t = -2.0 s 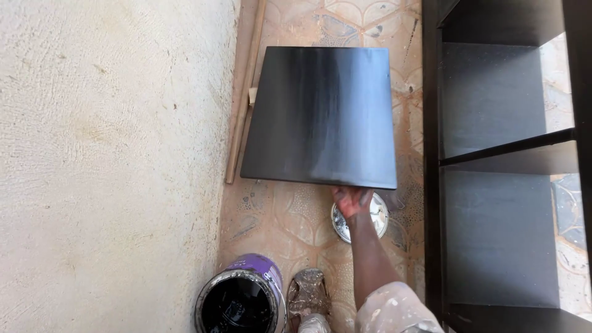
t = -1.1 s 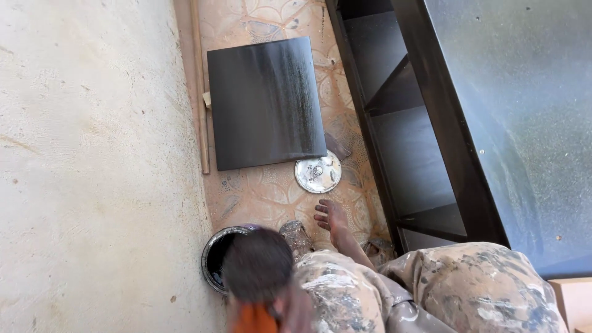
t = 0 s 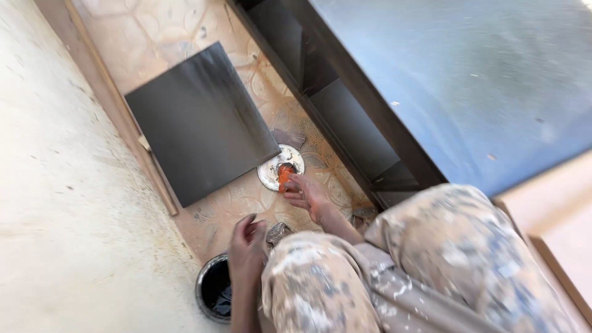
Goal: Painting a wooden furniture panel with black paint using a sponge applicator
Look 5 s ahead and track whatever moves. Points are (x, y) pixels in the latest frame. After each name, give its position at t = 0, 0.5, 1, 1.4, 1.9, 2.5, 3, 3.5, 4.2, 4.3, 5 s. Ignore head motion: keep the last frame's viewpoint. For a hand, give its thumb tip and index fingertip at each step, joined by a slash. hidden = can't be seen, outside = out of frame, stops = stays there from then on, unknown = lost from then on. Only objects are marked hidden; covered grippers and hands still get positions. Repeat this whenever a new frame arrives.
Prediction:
orange sponge applicator with black tip: (286, 176) (288, 164) (290, 153) (290, 153) (290, 153) (290, 153) (290, 153) (290, 153) (290, 153) (290, 153) (289, 165)
wooden panel with metal hinges: (566, 254) (566, 254) outside outside outside (358, 244) (404, 299) (399, 293) (450, 304) (498, 305) (435, 223)
right hand: (297, 175)/(293, 174) outside/(520, 237) outside outside outside outside outside outside (423, 208)/(454, 223) (509, 201)/(524, 206) (311, 197)/(313, 165)

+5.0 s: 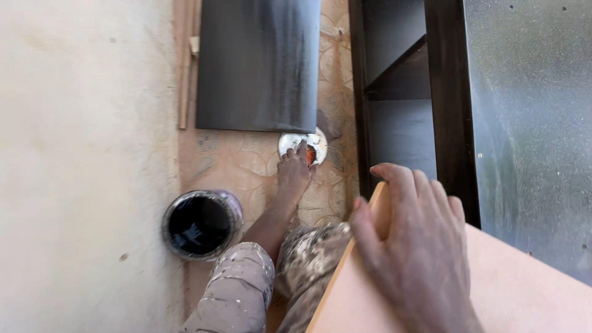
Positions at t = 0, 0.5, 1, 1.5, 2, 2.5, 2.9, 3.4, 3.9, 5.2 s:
orange sponge applicator with black tip: (309, 154) (280, 175) (212, 200) (218, 219) outside hidden hidden hidden hidden outside
wooden panel with metal hinges: (444, 296) (419, 293) (346, 322) outside outside outside outside outside outside hidden
left hand: (317, 165)/(301, 141) (279, 163)/(271, 161) (207, 208)/(207, 194) (210, 204)/(214, 209) outside unknown
right hand: (361, 204)/(377, 175) (336, 194)/(351, 174) (266, 167)/(273, 163) (279, 166)/(284, 155) outside outside/(266, 329) (507, 303)/(580, 256) (348, 219)/(438, 175) outside outside

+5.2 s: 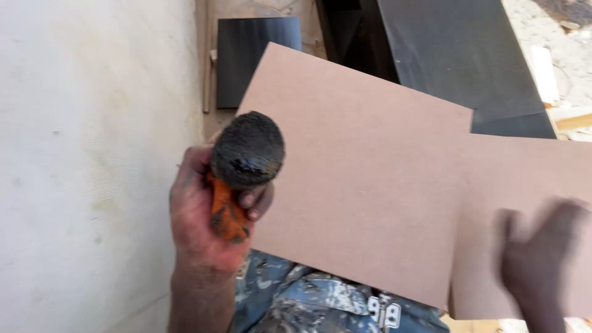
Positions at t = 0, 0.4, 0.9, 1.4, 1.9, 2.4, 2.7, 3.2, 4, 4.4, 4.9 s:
orange sponge applicator with black tip: (242, 171) (178, 169) (175, 166) (296, 108) (257, 69) (228, 40) hidden hidden hidden (234, 56) (403, 111)
wooden panel with metal hinges: (347, 176) (327, 150) (314, 154) (326, 167) (336, 139) (345, 116) (345, 116) (341, 122) (332, 132) (344, 128) (310, 138)
left hand: (198, 155)/(219, 148) (141, 158)/(157, 158) (145, 151)/(165, 149) (286, 77)/(292, 84) (426, 83)/(419, 78) (231, 33)/(231, 34) (359, 66)/(354, 70) (319, 49)/(318, 45) unknown
right hand: (486, 212)/(535, 202) (197, 131)/(214, 87) (342, 65)/(375, 47) (445, 159)/(446, 151) (428, 147)/(450, 136) (319, 175)/(335, 131) (315, 175)/(326, 128) (309, 175)/(325, 126) (316, 174)/(320, 130) (306, 177)/(323, 127) (287, 189)/(279, 148)

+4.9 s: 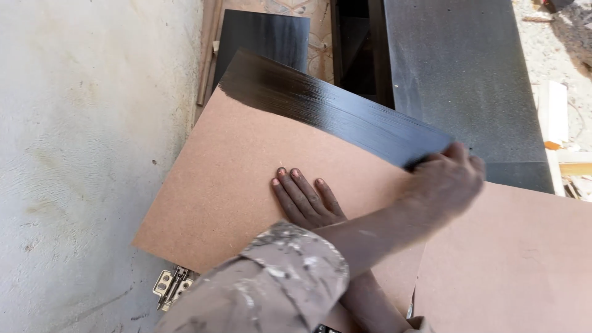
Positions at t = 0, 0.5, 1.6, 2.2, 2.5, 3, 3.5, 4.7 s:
orange sponge applicator with black tip: (418, 165) (243, 95) (208, 115) (432, 216) (430, 216) (429, 216) (194, 104) hidden
wooden panel with metal hinges: (296, 194) (309, 199) (321, 212) (312, 199) (307, 207) (294, 199) (293, 201) (330, 150)
left hand: (445, 167)/(449, 155) (241, 96)/(244, 80) (213, 115)/(210, 109) (467, 230)/(469, 216) (270, 137)/(272, 125) (484, 215)/(487, 207) (193, 107)/(193, 101) (230, 175)/(231, 174)
right hand: (277, 227)/(276, 184) (269, 238)/(285, 183) (254, 274)/(266, 214) (260, 273)/(251, 235) (251, 306)/(255, 239) (257, 291)/(255, 245) (234, 318)/(241, 244) (171, 226)/(184, 202)

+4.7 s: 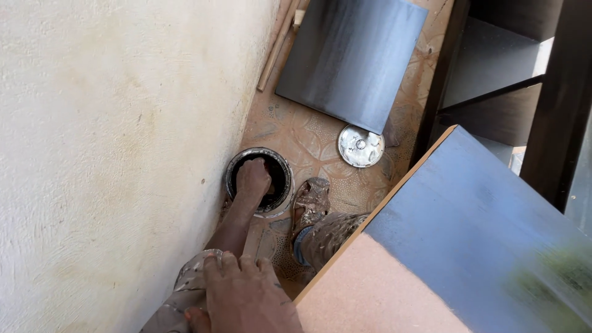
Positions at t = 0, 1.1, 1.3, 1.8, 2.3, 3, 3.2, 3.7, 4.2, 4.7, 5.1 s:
orange sponge applicator with black tip: hidden (259, 190) (220, 242) (292, 280) (343, 307) (283, 274) (310, 274) (361, 274) outside (324, 233) outside
wooden panel with metal hinges: (453, 268) outside outside outside outside outside outside outside outside outside outside
left hand: (261, 173)/(262, 170) (244, 168)/(256, 164) (193, 233)/(214, 213) outside (353, 319)/(354, 303) (302, 283)/(303, 268) outside (358, 289)/(377, 276) outside (340, 241)/(340, 237) outside
right hand: (193, 311)/(212, 255) outside outside outside outside outside outside outside outside outside outside

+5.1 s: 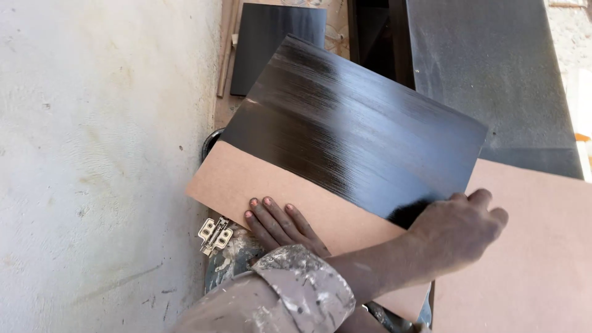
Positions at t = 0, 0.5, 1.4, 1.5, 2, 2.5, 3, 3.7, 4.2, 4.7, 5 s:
orange sponge applicator with black tip: (412, 214) (227, 85) hidden hidden hidden (174, 71) (230, 174) (253, 172) (212, 173) (231, 177) (327, 174)
wooden panel with metal hinges: (342, 171) (344, 175) (339, 164) (333, 164) (331, 165) (318, 146) (315, 126) (327, 119) (345, 147) (354, 180) (350, 181)
left hand: (453, 215)/(461, 207) (237, 87)/(235, 86) (480, 143)/(483, 146) (485, 119)/(487, 122) (391, 71)/(394, 69) (184, 64)/(177, 59) (232, 168)/(228, 166) (244, 171)/(244, 172) (201, 160)/(210, 160) (210, 168)/(226, 147) (332, 181)/(331, 161)
right hand: (260, 250)/(249, 215) (250, 260)/(249, 211) (291, 236)/(285, 215) (297, 237)/(291, 215) (270, 268)/(267, 236) (235, 251)/(229, 202) (211, 200)/(198, 187) (206, 192)/(198, 187) (208, 160)/(192, 140) (293, 304)/(291, 258) outside/(298, 304)

